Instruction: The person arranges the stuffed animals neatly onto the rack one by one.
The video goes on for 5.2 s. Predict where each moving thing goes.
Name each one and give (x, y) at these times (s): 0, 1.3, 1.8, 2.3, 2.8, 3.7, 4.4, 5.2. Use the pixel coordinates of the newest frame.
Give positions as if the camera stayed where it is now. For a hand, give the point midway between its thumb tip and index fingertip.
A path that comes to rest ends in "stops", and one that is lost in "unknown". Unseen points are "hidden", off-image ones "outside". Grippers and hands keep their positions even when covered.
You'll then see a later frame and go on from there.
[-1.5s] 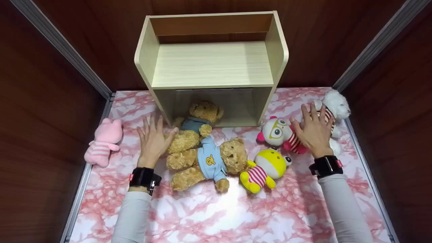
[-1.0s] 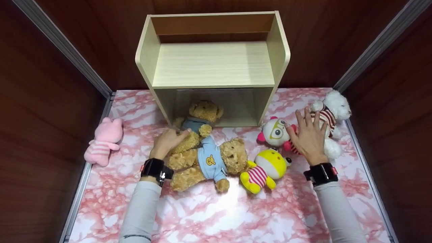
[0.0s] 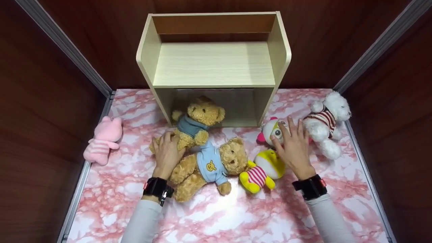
tan teddy bear in dark teal shirt: (192, 126) (221, 128) (236, 135) (230, 139) (221, 133) (232, 112) (235, 101) (236, 100)
left hand: (186, 140) (212, 144) (207, 126) (226, 143) (219, 137) (216, 143) (219, 146) (220, 146)
right hand: (279, 128) (256, 121) (269, 111) (258, 110) (240, 135) (240, 118) (244, 103) (245, 98)

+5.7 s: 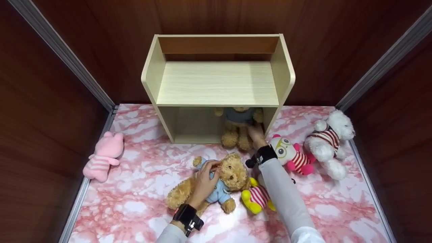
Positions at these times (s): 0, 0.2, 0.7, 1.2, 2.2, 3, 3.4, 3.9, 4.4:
tan teddy bear in light blue shirt: (215, 188) (215, 188) (215, 188) (215, 188) (212, 187) (206, 179) (209, 168) (216, 162) (219, 161)
left hand: (223, 163) (224, 163) (216, 159) (203, 153) (213, 177) (204, 171) (207, 162) (212, 159) (214, 158)
right hand: (250, 118) (252, 122) (255, 129) (267, 136) (270, 138) (264, 139) (255, 143) (233, 160) (233, 158)

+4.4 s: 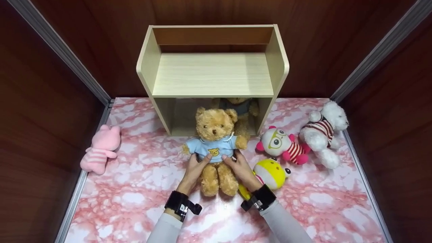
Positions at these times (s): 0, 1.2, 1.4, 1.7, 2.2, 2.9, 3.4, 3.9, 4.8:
tan teddy bear in light blue shirt: (215, 151) (214, 147) (210, 146) (203, 143) (195, 137) (199, 119) (200, 109) (205, 106) (208, 109)
left hand: (210, 149) (210, 147) (207, 146) (200, 143) (193, 139) (196, 119) (198, 108) (203, 103) (204, 111)
right hand: (230, 148) (228, 146) (228, 146) (231, 142) (231, 127) (235, 129) stops

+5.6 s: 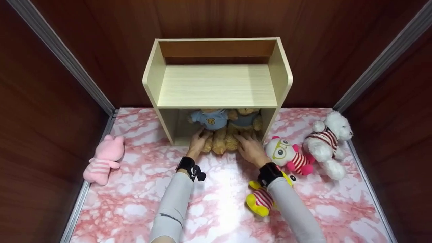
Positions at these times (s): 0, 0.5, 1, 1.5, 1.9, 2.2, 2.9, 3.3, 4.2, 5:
white teddy bear in striped sweater: (325, 141) (325, 141) (325, 141) (325, 141) (325, 141) (329, 141) (325, 138) (325, 138) (344, 122) (339, 123)
left hand: (210, 126) (207, 129) (200, 136) (190, 147) (187, 152) (185, 155) (184, 159) (184, 162) (185, 161) (196, 152)
right hand: (239, 138) (248, 143) (273, 144) (306, 131) (316, 130) (320, 134) (322, 137) (328, 139) (352, 134) (336, 142)

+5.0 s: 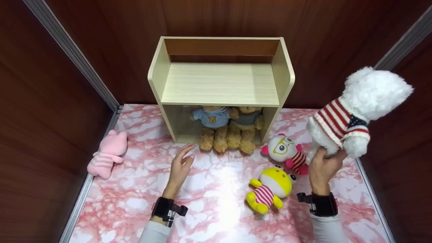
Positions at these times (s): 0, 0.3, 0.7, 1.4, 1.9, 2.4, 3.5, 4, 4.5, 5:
white teddy bear in striped sweater: (340, 123) (321, 130) (290, 138) (248, 143) (229, 146) (219, 155) (215, 157) (214, 151) (202, 151) (183, 150)
left hand: (198, 149) (208, 143) (226, 146) (225, 141) (226, 143) (217, 147) (202, 142) (209, 153) (204, 152) (187, 151)
right hand: (337, 142) (317, 146) (294, 153) (259, 152) (238, 160) (242, 156) (229, 152) (228, 147) (222, 150) (227, 138)

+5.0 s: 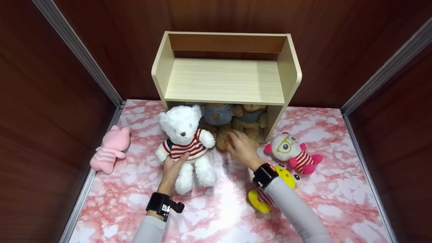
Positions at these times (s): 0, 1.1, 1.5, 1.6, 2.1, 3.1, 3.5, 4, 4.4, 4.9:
white teddy bear in striped sweater: (186, 147) (196, 137) (194, 126) (194, 124) (195, 119) stops
left hand: (189, 148) (196, 137) (195, 126) (194, 124) (194, 121) (206, 130) (205, 126) (206, 129) (203, 136) (198, 140)
right hand: (230, 136) (227, 140) (220, 139) (219, 138) (219, 137) (219, 136) (219, 136) (220, 135) (240, 135) (284, 138)

